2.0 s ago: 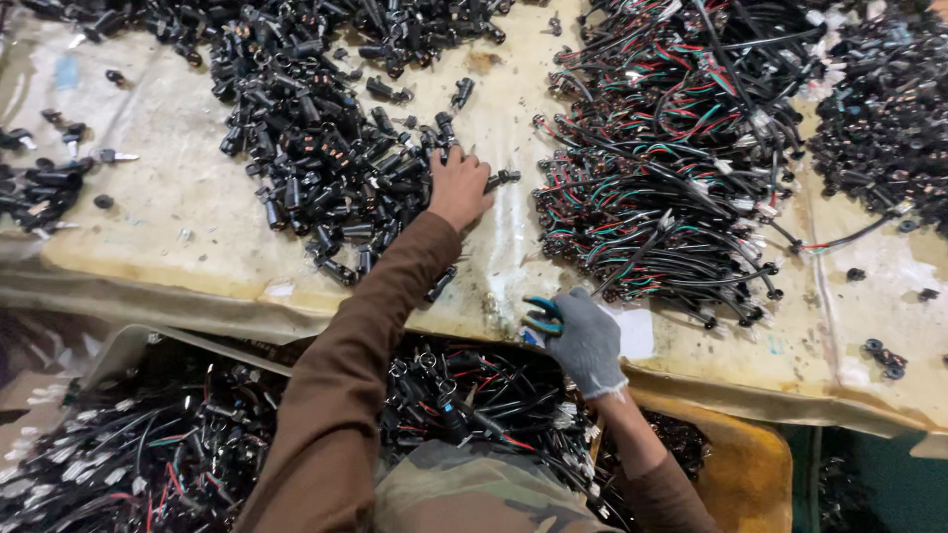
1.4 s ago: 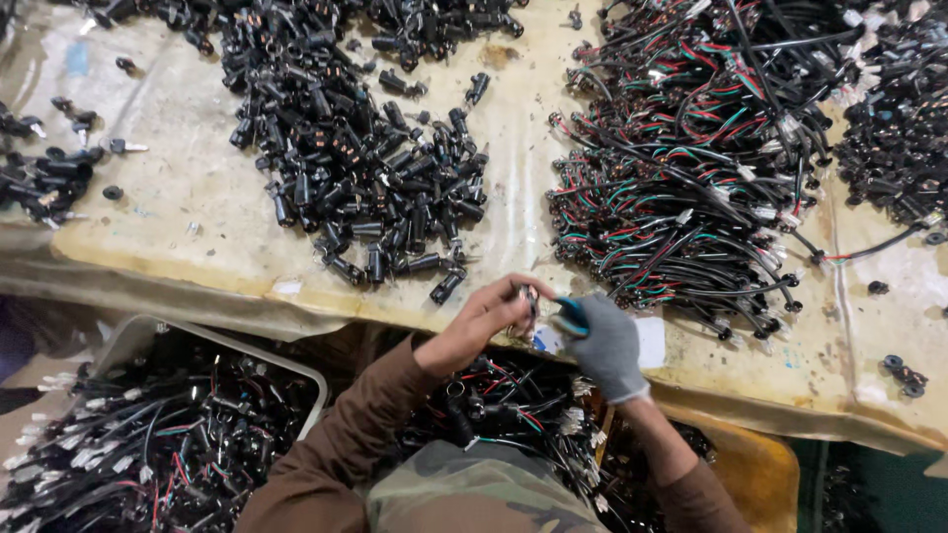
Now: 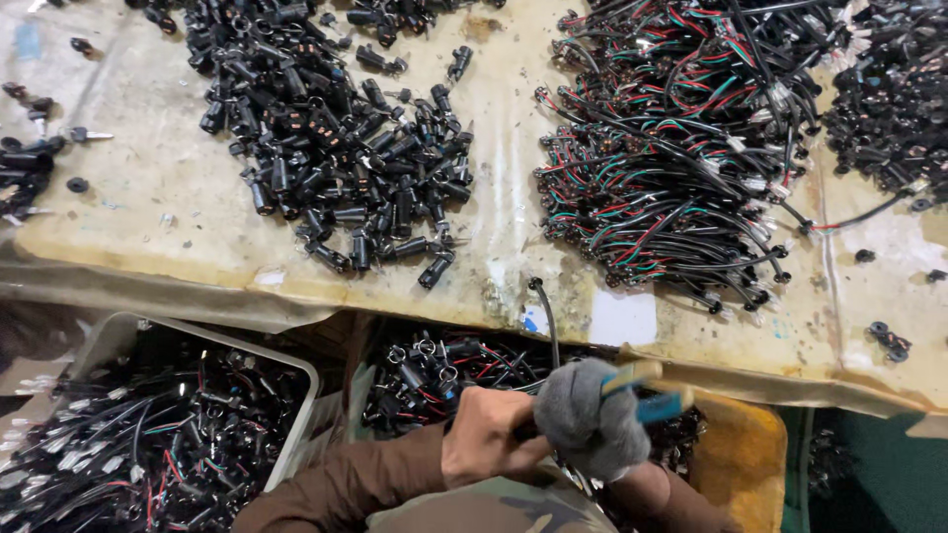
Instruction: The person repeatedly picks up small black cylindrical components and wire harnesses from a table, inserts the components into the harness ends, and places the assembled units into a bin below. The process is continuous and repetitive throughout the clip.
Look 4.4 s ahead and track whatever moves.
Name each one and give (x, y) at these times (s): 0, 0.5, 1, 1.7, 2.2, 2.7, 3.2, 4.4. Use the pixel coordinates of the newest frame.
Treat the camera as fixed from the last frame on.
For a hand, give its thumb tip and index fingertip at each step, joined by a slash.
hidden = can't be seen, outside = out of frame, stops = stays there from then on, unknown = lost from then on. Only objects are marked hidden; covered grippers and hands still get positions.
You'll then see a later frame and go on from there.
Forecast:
blue-handled pliers: (643, 394) (552, 233) (555, 244) (564, 270) (529, 355) (623, 356) (614, 305) (529, 192)
black lock cylinder: hidden hidden (443, 185) (474, 307) (493, 367) (524, 410) hidden hidden
black wire harness: (551, 329) (520, 405) hidden hidden hidden hidden hidden hidden
black wire harness: hidden hidden hidden hidden (550, 267) (560, 438) hidden hidden
left hand: (549, 442)/(549, 418) (472, 452)/(508, 417) (446, 209)/(459, 192) (476, 292)/(491, 304) (515, 381)/(514, 356) (537, 417)/(536, 389) (462, 319)/(465, 295) (436, 291)/(421, 261)
right hand: (631, 397)/(592, 415) (562, 241)/(562, 220) (569, 243)/(561, 233) (551, 273)/(561, 264) (511, 375)/(512, 342) (641, 367)/(598, 383) (585, 281)/(587, 294) (543, 191)/(544, 177)

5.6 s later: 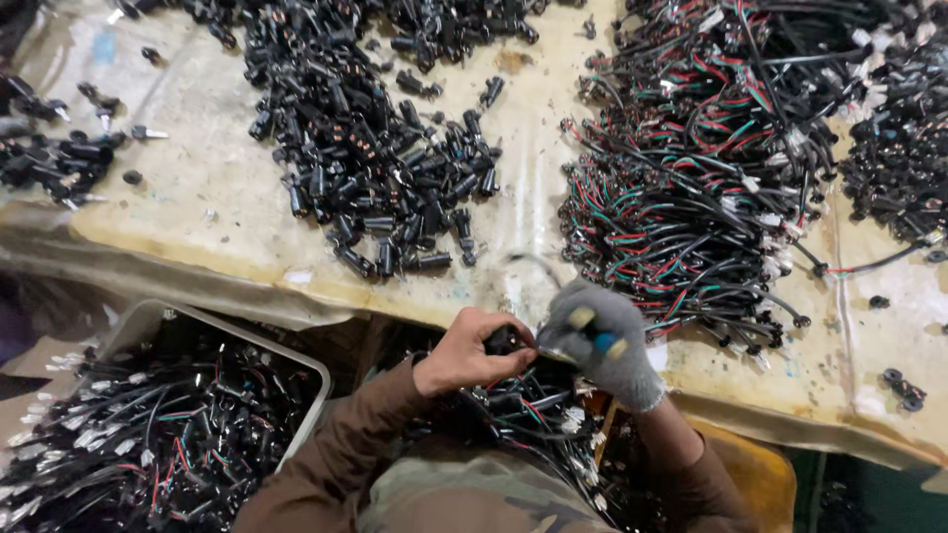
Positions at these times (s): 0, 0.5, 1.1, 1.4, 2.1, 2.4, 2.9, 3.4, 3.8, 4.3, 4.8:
blue-handled pliers: (592, 332) (639, 372) (658, 398) (638, 266) (561, 291) (553, 301) (701, 238) (546, 375) (656, 384) (667, 401) (634, 256)
black lock cylinder: (504, 341) (523, 380) (536, 430) (449, 434) hidden hidden hidden hidden hidden hidden hidden
black lock cylinder: (462, 225) (462, 225) (462, 225) (462, 225) (476, 215) (500, 283) (477, 322) (508, 383) (543, 413) (544, 438) (483, 427)
black wire harness: (545, 269) (515, 315) (530, 335) (553, 441) hidden hidden hidden hidden hidden hidden hidden
black wire harness: hidden hidden hidden hidden hidden hidden hidden (504, 287) (540, 322) (536, 341) (554, 433)
left hand: (527, 369)/(526, 354) (541, 390)/(536, 370) (560, 438)/(559, 407) (497, 453)/(514, 435) (484, 228)/(473, 218) (513, 302)/(496, 275) (488, 318)/(500, 326) (523, 402)/(524, 377) (548, 437)/(548, 411) (556, 470)/(554, 437) (489, 457)/(505, 433)
right hand: (535, 339)/(545, 321) (598, 369)/(599, 365) (644, 400)/(609, 414) (582, 266)/(606, 262) (551, 300)/(559, 283) (556, 306)/(558, 289) (665, 239)/(659, 245) (513, 395)/(518, 363) (672, 385)/(625, 408) (650, 425)/(611, 444) (627, 266)/(643, 257)

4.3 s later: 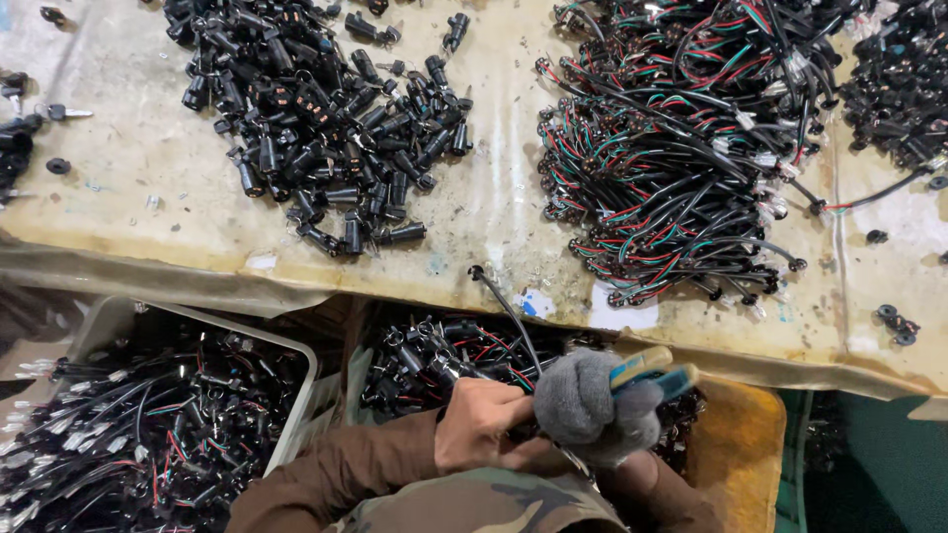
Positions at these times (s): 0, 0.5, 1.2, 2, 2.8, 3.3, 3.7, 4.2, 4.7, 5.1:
blue-handled pliers: (652, 376) (617, 218) (680, 154) (511, 267) (611, 334) (544, 347) (632, 390) (570, 250) (534, 272) (521, 260)
black lock cylinder: (523, 428) (455, 425) hidden hidden hidden hidden hidden hidden hidden hidden
black lock cylinder: (403, 232) (403, 232) (406, 234) (452, 297) (484, 335) (480, 353) (510, 416) hidden hidden hidden
black lock cylinder: (456, 30) (456, 30) (456, 30) (456, 30) (456, 30) (456, 30) (456, 30) (456, 30) (463, 35) (481, 131)
black wire harness: (515, 318) (539, 410) hidden hidden hidden hidden hidden hidden hidden hidden
black wire harness: hidden hidden hidden hidden (545, 245) (492, 272) (511, 317) (519, 412) hidden hidden
left hand: (542, 445)/(539, 413) (473, 439)/(488, 414) (426, 244)/(414, 219) (451, 283)/(459, 288) (509, 354)/(509, 334) (503, 369)/(500, 346) (540, 429)/(541, 402) (448, 442)/(497, 420) (486, 59)/(465, 26) (481, 151)/(484, 130)
right hand: (634, 404)/(595, 421) (610, 229)/(626, 218) (655, 157)/(664, 153) (520, 277)/(516, 250) (535, 338)/(542, 312) (511, 351)/(522, 341) (608, 404)/(576, 408) (576, 249)/(577, 233) (536, 250)/(545, 246) (527, 280)/(528, 249)

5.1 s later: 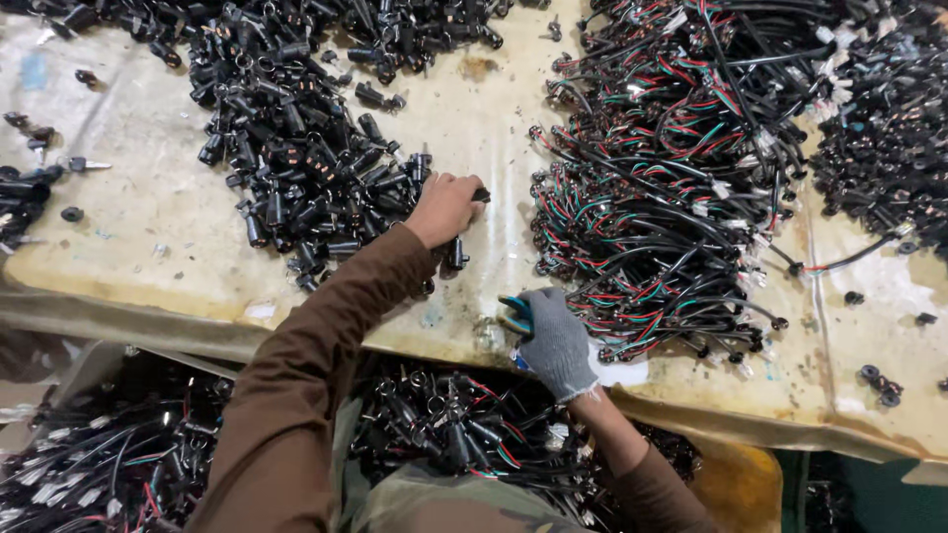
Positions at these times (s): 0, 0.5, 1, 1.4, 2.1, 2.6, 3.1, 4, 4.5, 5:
blue-handled pliers: (515, 314) (517, 333) (621, 353) (523, 386) (517, 377) (575, 424) (590, 422) (608, 451) (619, 276) (496, 337)
black lock cylinder: (478, 194) (485, 341) (470, 382) (466, 407) (451, 399) (476, 429) (472, 428) (492, 465) hidden hidden
black wire harness: hidden hidden (594, 283) (540, 325) (512, 327) (593, 272) (489, 334) (535, 348) (513, 478) hidden
left hand: (478, 207)/(481, 188) (487, 302)/(502, 313) (478, 339)/(488, 353) (465, 365)/(488, 371) (456, 368)/(480, 363) (511, 435)/(508, 410) (508, 424)/(507, 405) (529, 463)/(531, 439) (455, 472)/(494, 402) (469, 273)/(455, 253)
right hand: (522, 333)/(522, 303) (513, 327)/(522, 313) (575, 358)/(588, 353) (489, 397)/(495, 387) (480, 397)/(486, 387) (529, 425)/(539, 402) (535, 410)/(558, 407) (590, 452)/(577, 457) (615, 268)/(617, 255) (491, 350)/(501, 324)

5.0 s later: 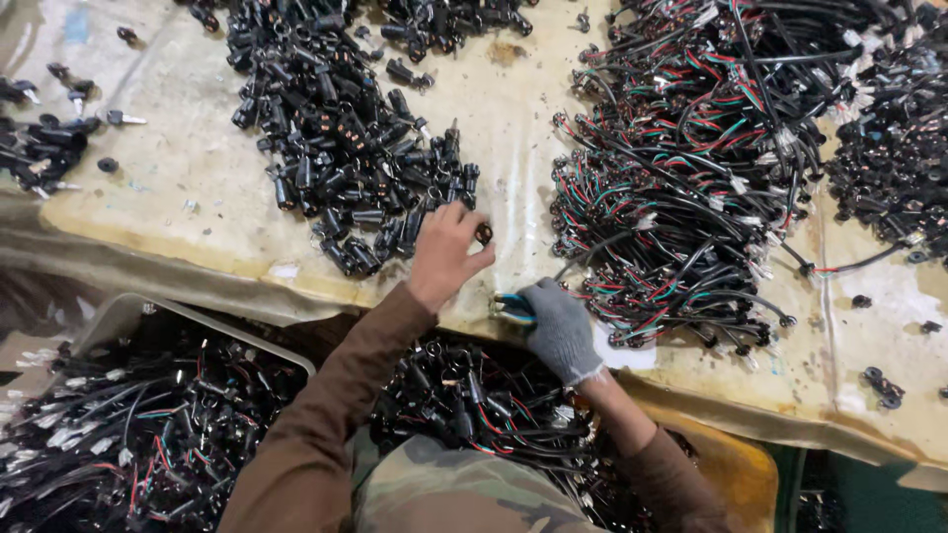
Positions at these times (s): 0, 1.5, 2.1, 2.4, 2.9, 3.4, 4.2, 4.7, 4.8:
blue-handled pliers: (514, 308) (559, 356) (620, 380) (583, 289) (738, 256) (521, 284) (560, 352) (652, 389) (643, 391)
black lock cylinder: (481, 232) (507, 361) (525, 419) (478, 444) hidden hidden hidden hidden hidden
black lock cylinder: hidden hidden hidden hidden (456, 196) (491, 267) (508, 351) (532, 426) (528, 425)
black wire harness: hidden (523, 290) (511, 329) (551, 433) hidden hidden hidden hidden hidden
black wire harness: hidden hidden hidden hidden hidden hidden (521, 283) (535, 330) (532, 331)
left hand: (492, 244)/(480, 224) (526, 381)/(520, 359) (544, 439)/(540, 413) (474, 463)/(493, 439) (472, 218)/(474, 202) (482, 259)/(500, 262) (525, 375)/(514, 354) (554, 446)/(559, 418) (552, 440)/(557, 413)
right hand: (508, 321)/(520, 296) (529, 352)/(546, 343) (614, 379)/(586, 396) (578, 302)/(588, 290) (657, 237)/(655, 235) (530, 293)/(527, 275) (519, 348)/(532, 333) (643, 393)/(604, 413) (626, 388)/(594, 406)

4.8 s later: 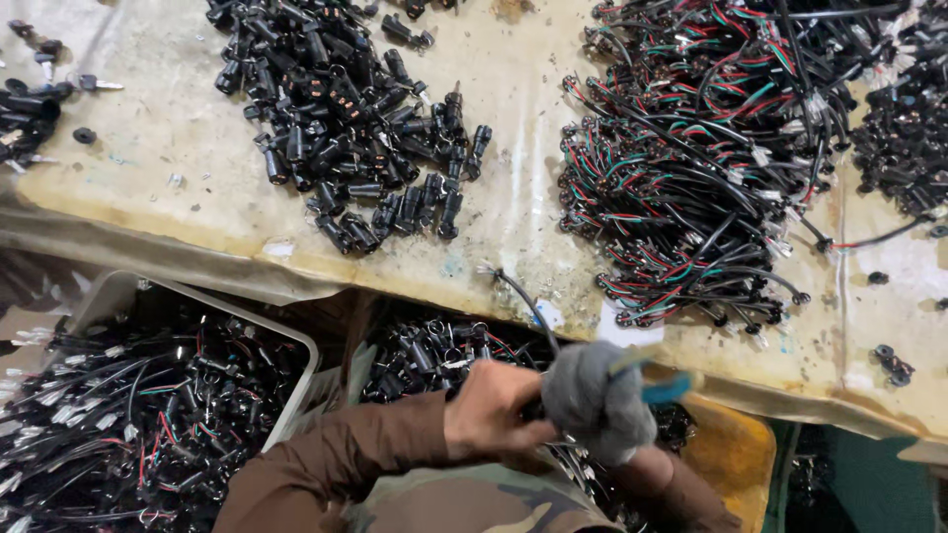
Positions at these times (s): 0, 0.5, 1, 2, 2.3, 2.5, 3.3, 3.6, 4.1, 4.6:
blue-handled pliers: (652, 378) (628, 222) (525, 278) (567, 343) (552, 339) (692, 374) (674, 252) (743, 213) (515, 279) (526, 267)
black lock cylinder: hidden hidden (487, 153) (510, 348) (506, 341) (534, 391) (488, 394) hidden hidden hidden
black lock cylinder: hidden hidden hidden hidden hidden hidden hidden hidden (459, 187) (496, 292)
black wire harness: (533, 311) (527, 412) hidden hidden hidden hidden hidden hidden hidden hidden
black wire harness: hidden hidden hidden (550, 249) (568, 277) (565, 312) (541, 424) hidden hidden hidden
left hand: (554, 424)/(560, 396) (458, 435)/(508, 408) (499, 168)/(487, 146) (527, 382)/(530, 354) (525, 365)/(514, 340) (550, 406)/(541, 387) (470, 439)/(513, 415) (494, 346)/(506, 311) (470, 196)/(453, 174) (490, 281)/(507, 287)
right hand: (635, 375)/(599, 392) (629, 212)/(636, 216) (531, 282)/(532, 266) (541, 353)/(539, 330) (527, 335)/(541, 323) (628, 357)/(628, 377) (640, 252)/(659, 261) (717, 202)/(710, 202) (513, 285)/(524, 269) (525, 274)/(535, 259)

